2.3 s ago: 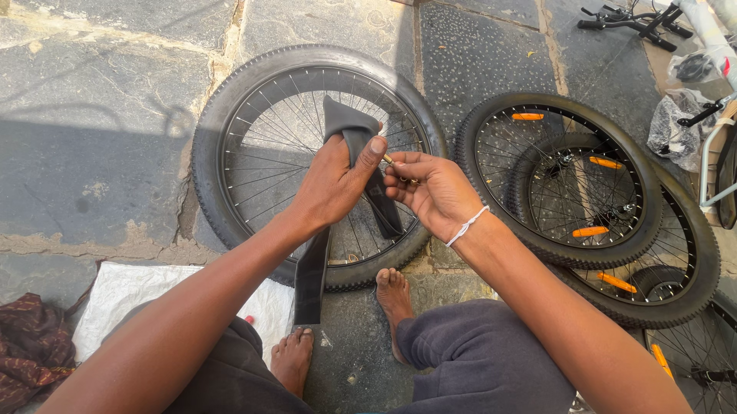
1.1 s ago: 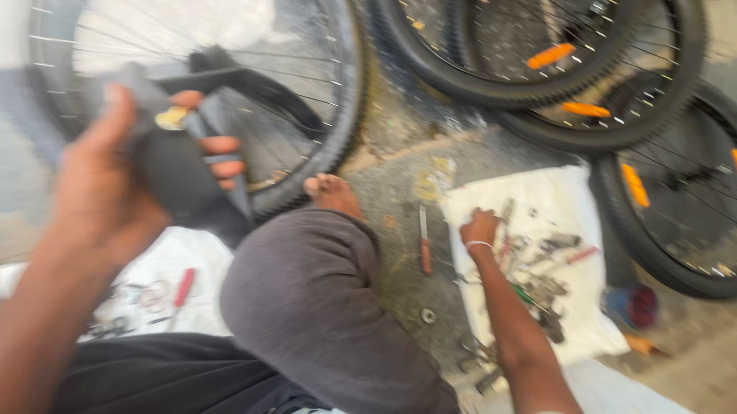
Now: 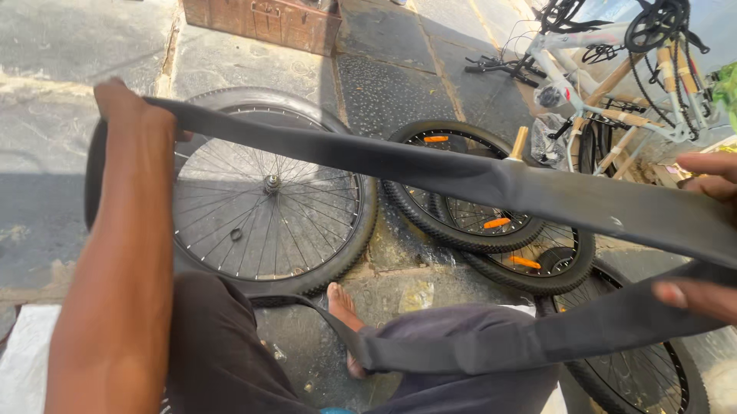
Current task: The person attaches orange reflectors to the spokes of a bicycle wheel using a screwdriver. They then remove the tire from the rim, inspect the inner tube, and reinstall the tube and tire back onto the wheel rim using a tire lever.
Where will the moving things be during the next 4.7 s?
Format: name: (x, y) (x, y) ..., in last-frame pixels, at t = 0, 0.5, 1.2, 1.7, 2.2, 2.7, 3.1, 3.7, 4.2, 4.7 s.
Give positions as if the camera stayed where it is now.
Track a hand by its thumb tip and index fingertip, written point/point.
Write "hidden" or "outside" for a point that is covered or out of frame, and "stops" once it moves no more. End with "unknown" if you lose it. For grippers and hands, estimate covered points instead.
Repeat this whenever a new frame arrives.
black rubber inner tube: (507, 190) (400, 167) (340, 293) (340, 283) (327, 276) (329, 299) (328, 311) (330, 332) (335, 326) (336, 326)
spoked bicycle wheel with black tire: (271, 186) (271, 186) (271, 186) (271, 186) (271, 186) (271, 186) (271, 186) (324, 222) stops
left hand: (115, 60)/(142, 92) (208, 123)/(207, 104) (306, 295)/(317, 271) (266, 265)/(259, 256) (233, 271)/(219, 263) (311, 303)/(315, 288) (300, 325)/(310, 310) (308, 345)/(307, 331) (315, 342)/(316, 331) (317, 342)/(318, 330)
right hand: (656, 258)/(675, 168) (507, 178)/(486, 175) (402, 296)/(391, 275) (413, 285)/(402, 269) (394, 292)/(391, 267) (353, 307)/(336, 292) (368, 323)/(343, 309) (369, 337)/(355, 326) (354, 335)/(351, 319) (335, 330)/(330, 323)

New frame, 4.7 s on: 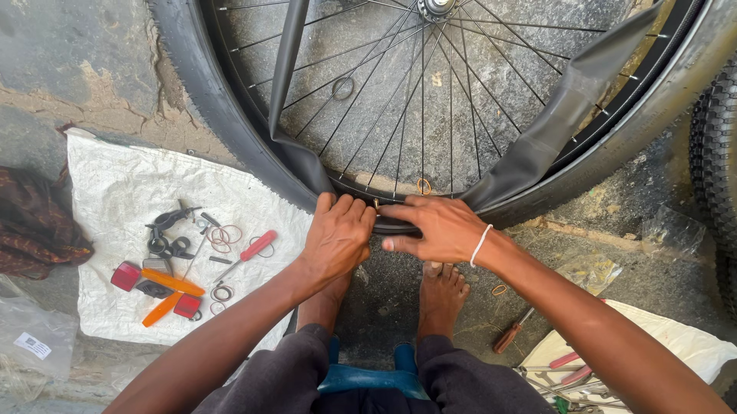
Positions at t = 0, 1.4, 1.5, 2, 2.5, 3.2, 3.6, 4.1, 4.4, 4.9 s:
black rubber inner tube: (391, 224) (504, 167) (504, 164) (515, 166) (514, 171) (526, 166) (524, 163) (527, 163) (526, 170) (532, 167)
spoked bicycle wheel with black tire: (434, 10) (431, 7) outside (428, 1) (425, 16) (433, 17) (444, 7) outside outside outside
right hand: (388, 244)/(385, 213) (393, 232)/(394, 230) (389, 236)/(391, 223) (293, 162)/(310, 158) (330, 129)/(344, 129) (392, 237)/(392, 231) (390, 238)/(394, 231) (396, 234)/(398, 232) (400, 243)/(417, 230) (402, 247)/(432, 238)

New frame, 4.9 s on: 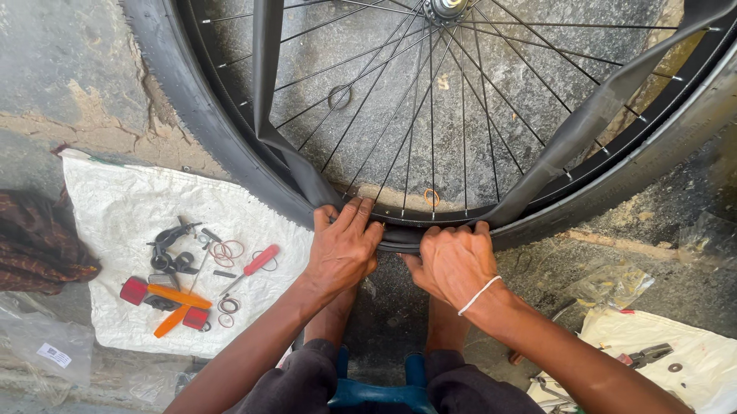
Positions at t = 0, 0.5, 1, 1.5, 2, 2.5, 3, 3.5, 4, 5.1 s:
black rubber inner tube: (541, 175) (544, 176) (552, 171) (560, 175) (565, 171) (556, 161) (558, 163) (515, 163) (507, 155) (570, 151)
spoked bicycle wheel with black tire: (443, 12) (452, 17) (447, 16) (450, 16) (441, 17) (434, 18) (445, 24) (385, 127) (391, 111) (437, 17)
left hand: (368, 245)/(375, 224) (371, 246)/(374, 231) (369, 252)/(373, 227) (376, 242)/(378, 233) (370, 248)/(376, 217) (370, 249)/(380, 214) (384, 249)/(389, 238) (384, 246)/(374, 216) (382, 249)/(370, 221) (384, 260)/(388, 242)
right hand: (406, 261)/(437, 250) (422, 265)/(438, 240) (423, 258)/(460, 249) (436, 262)/(475, 252) (422, 224)/(417, 213) (398, 204)/(395, 199) (416, 188)/(415, 185) (648, 355)/(657, 352) (600, 339)/(607, 337) (401, 208)/(396, 206)

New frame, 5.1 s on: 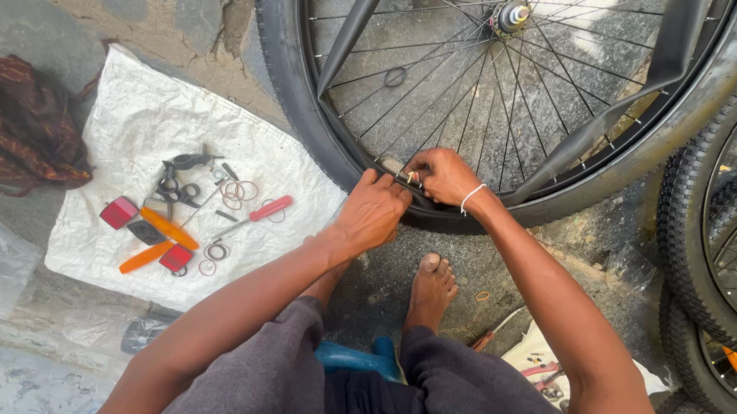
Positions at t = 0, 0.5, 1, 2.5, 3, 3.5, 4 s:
right hand: (413, 175)/(407, 173) (417, 170)/(413, 168) (417, 173)/(411, 169) (418, 175)/(416, 171) (417, 177)/(413, 172) (413, 159)/(423, 171) (439, 140)/(419, 159)

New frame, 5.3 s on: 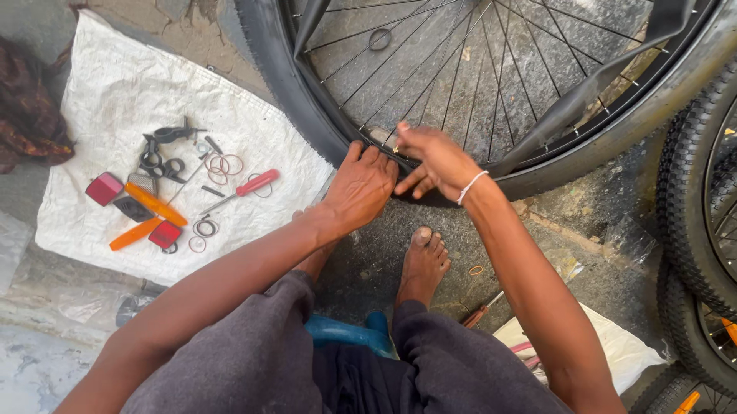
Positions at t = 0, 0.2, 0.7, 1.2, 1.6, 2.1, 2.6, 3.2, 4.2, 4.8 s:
black rubber inner tube: (553, 121) (551, 123) (632, 79) (433, 53) (369, 73) (356, 67) (393, 141) (277, 47) (445, 87) (395, 105)
spoked bicycle wheel with black tire: (484, 3) (479, 5) outside outside outside outside outside outside outside outside
left hand: (379, 184)/(379, 176) (377, 188)/(378, 180) (414, 137)/(432, 103) outside (316, 202)/(316, 184) (313, 230)/(315, 216) (337, 139)/(357, 130) (268, 128)/(273, 131) (274, 110)/(281, 73) (258, 87)/(266, 74)
right hand: (423, 106)/(404, 134) (424, 108)/(407, 128) (434, 179)/(447, 166) (466, 159)/(474, 156) (436, 178)/(440, 166) (431, 172)/(437, 161) (401, 197)/(426, 157) (388, 168)/(383, 144) (513, 129)/(533, 119) (428, 178)/(408, 149)

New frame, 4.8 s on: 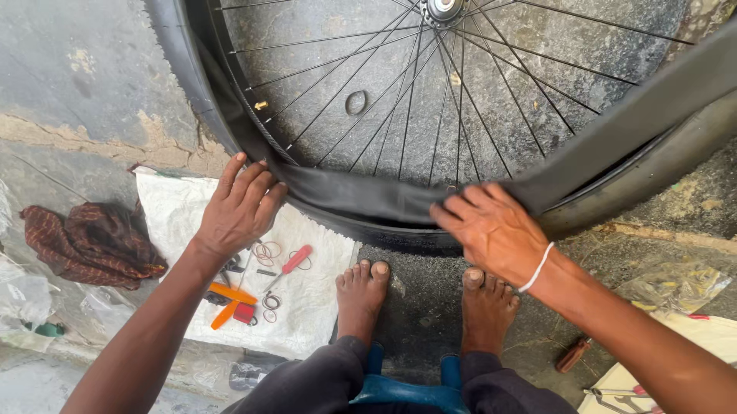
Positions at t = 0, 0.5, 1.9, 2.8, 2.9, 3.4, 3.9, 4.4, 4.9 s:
black rubber inner tube: (380, 198) (385, 209) (684, 73) (680, 66) (695, 52) (309, 126) (369, 176) (426, 208) (335, 174)
spoked bicycle wheel with black tire: (441, 10) (435, 17) (444, 24) (449, 27) (454, 33) (472, 4) (483, 26) (487, 18) (495, 22)
left hand: (280, 193)/(281, 183) (320, 214)/(336, 202) (377, 248)/(380, 234) (377, 267)/(380, 241) (377, 243)/(377, 225) unknown
right hand: (464, 235)/(434, 210) (436, 257)/(429, 208) (394, 203)/(380, 191) (396, 207)/(381, 199) (401, 210)/(393, 203) (550, 205)/(542, 187) (451, 246)/(464, 216) (486, 267)/(489, 225) (526, 260)/(517, 234)

